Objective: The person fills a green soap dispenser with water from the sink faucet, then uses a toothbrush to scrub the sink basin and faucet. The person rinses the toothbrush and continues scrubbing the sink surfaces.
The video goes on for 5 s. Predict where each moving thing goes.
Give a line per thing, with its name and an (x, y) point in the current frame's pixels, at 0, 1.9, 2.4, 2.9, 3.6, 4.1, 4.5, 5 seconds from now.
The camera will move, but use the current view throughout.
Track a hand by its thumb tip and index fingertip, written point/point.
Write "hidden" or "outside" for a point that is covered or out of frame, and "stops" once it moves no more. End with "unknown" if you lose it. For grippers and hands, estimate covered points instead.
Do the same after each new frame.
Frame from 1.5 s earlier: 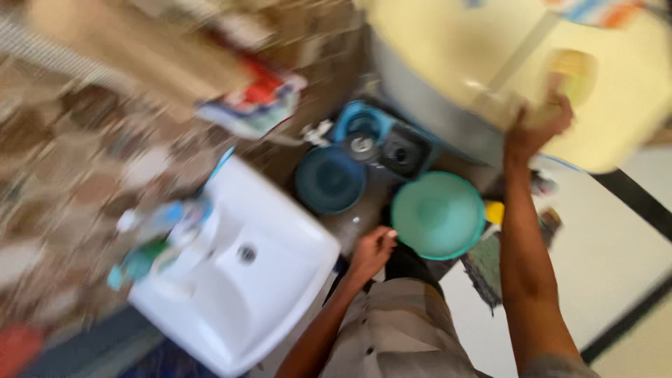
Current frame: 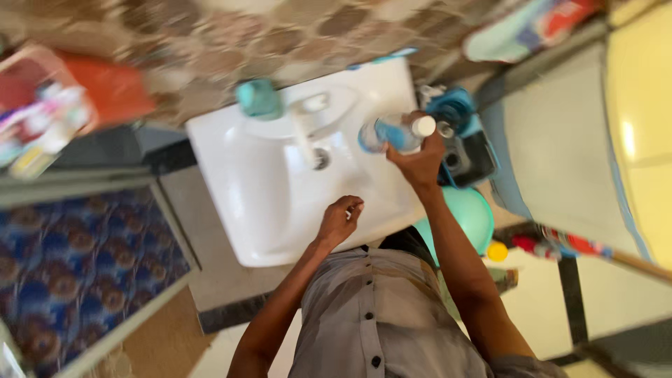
white faucet handle: (317, 102) (317, 102) (317, 102) (313, 119) (297, 127) (297, 127) (297, 127) (317, 120)
left hand: (360, 206)/(360, 202) (512, 208)/(508, 199) (370, 224)/(369, 217) (317, 212)/(320, 213) (300, 177)/(312, 175) (288, 176)/(289, 171) (294, 188)/(297, 185) (328, 123)/(323, 113)
right hand: (386, 140)/(411, 114) outside (466, 162)/(468, 156) (314, 130)/(314, 106) (317, 159)/(313, 162) (286, 167)/(278, 169) (292, 172)/(286, 175) (347, 119)/(358, 127)

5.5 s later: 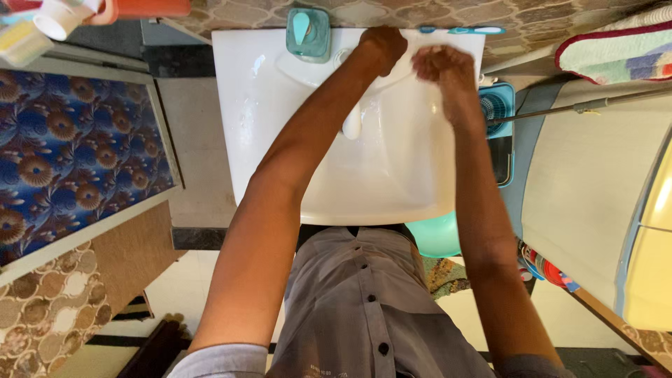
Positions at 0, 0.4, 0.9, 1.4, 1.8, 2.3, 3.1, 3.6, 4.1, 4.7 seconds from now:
green soap dispenser: (308, 34) (308, 34) (308, 34) (321, 34) (297, 103) (294, 179) (325, 116) (328, 113) (326, 112) (325, 105)
white faucet handle: (382, 49) (379, 67) stops
left hand: (378, 67)/(385, 57) (339, 99)/(339, 90) (311, 143)/(299, 135) (346, 52)/(297, 24) (312, 124)/(270, 80) (286, 187)/(297, 140) (308, 121)/(328, 115) (310, 115)/(331, 113) (308, 115)/(330, 115) (308, 112)/(327, 108)
right hand: (433, 52)/(421, 58) (356, 109)/(352, 117) (408, 144)/(413, 141) (437, 144)/(449, 134) (387, 161)/(401, 140) (287, 199)/(301, 129) (311, 115)/(331, 64) (314, 107)/(338, 60) (313, 108)/(337, 58) (314, 102)/(334, 50)

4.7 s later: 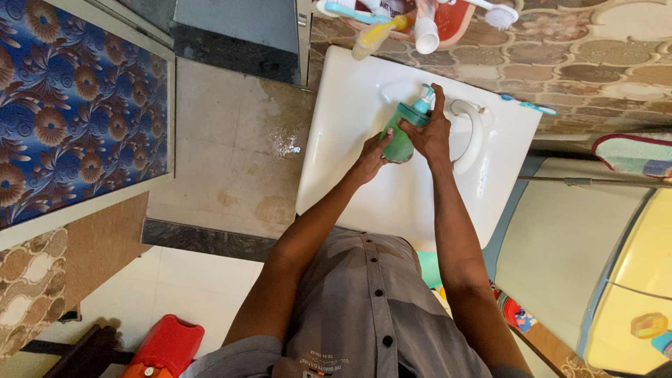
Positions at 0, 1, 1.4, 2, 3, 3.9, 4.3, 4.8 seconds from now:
green soap dispenser: (405, 129) (373, 118) (366, 123) (349, 195) (311, 262) (366, 322) (382, 328) (397, 328)
left hand: (389, 131)/(398, 131) (357, 125)/(368, 120) (352, 131)/(364, 126) (339, 203)/(348, 194) (299, 266)/(311, 256) (357, 310)/(366, 310) (374, 318)/(379, 315) (389, 316)/(391, 310)
right hand: (401, 124)/(437, 85) (364, 117)/(386, 65) (357, 123)/(376, 71) (340, 205)/(344, 156) (302, 276)/(308, 233) (365, 329)/(395, 305) (381, 335)/(414, 312) (400, 332)/(433, 316)

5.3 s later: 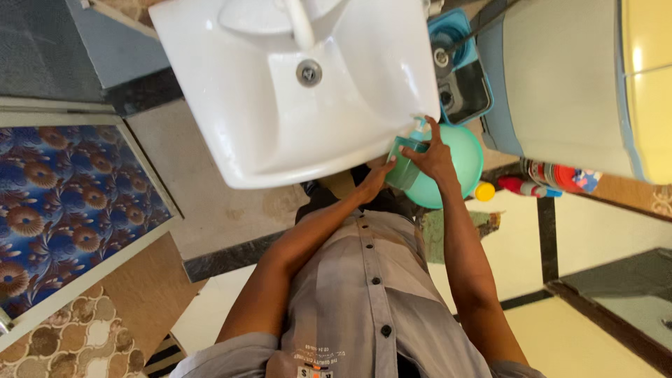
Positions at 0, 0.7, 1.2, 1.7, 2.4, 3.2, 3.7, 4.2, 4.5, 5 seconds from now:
green soap dispenser: (407, 160) (399, 87) (398, 56) (386, 31) outside outside outside outside outside (334, 3)
left hand: (394, 157)/(402, 160) (384, 90)/(392, 94) (382, 62)/(393, 68) (372, 37)/(383, 41) outside outside/(359, 1) (339, 5)/(348, 5) (331, 10)/(339, 9) (328, 12)/(336, 10) (322, 16)/(330, 14)
right hand: (400, 153)/(427, 117) (390, 78)/(403, 35) (387, 45)/outside (376, 18)/outside outside outside outside outside outside outside

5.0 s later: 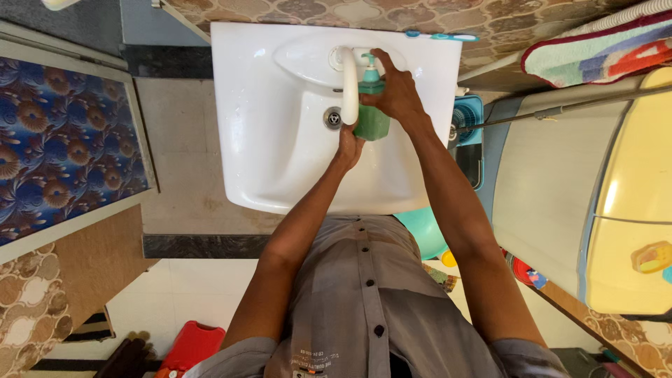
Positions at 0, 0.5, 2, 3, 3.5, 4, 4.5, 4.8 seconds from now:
green soap dispenser: (372, 105) (382, 123) (384, 121) (310, 140) (301, 162) (295, 140) (295, 138) (375, 184)
left hand: (357, 109)/(364, 103) (362, 131)/(373, 120) (368, 129)/(385, 121) (315, 181)/(290, 127) (311, 176)/(291, 142) (312, 160)/(283, 124) (314, 152)/(279, 117) (372, 192)/(368, 160)
right hand: (360, 105)/(375, 51) (369, 134)/(385, 66) (367, 116)/(370, 54) (295, 158)/(320, 116) (286, 179)/(306, 143) (301, 176)/(322, 139) (320, 195)/(347, 144) (356, 204)/(398, 154)

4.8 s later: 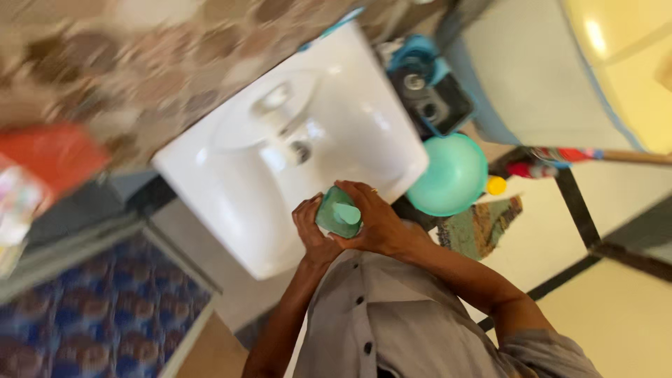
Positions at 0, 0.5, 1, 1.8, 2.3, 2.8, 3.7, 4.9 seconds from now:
green soap dispenser: (339, 213) (600, 52) (405, 159) (332, 176) (333, 168) (328, 166) (315, 178) (345, 172)
left hand: (346, 217)/(322, 198) (437, 170)/(423, 143) (430, 182)/(385, 156) (354, 176)/(336, 183) (354, 172)/(337, 175) (348, 172)/(331, 174) (335, 179)/(318, 184) (365, 180)/(344, 180)
right hand: (333, 241)/(339, 180) (610, 78)/outside (405, 170)/(406, 114) (323, 182)/(304, 152) (318, 171)/(308, 140) (313, 168)/(304, 138) (305, 183)/(284, 153) (331, 179)/(326, 143)

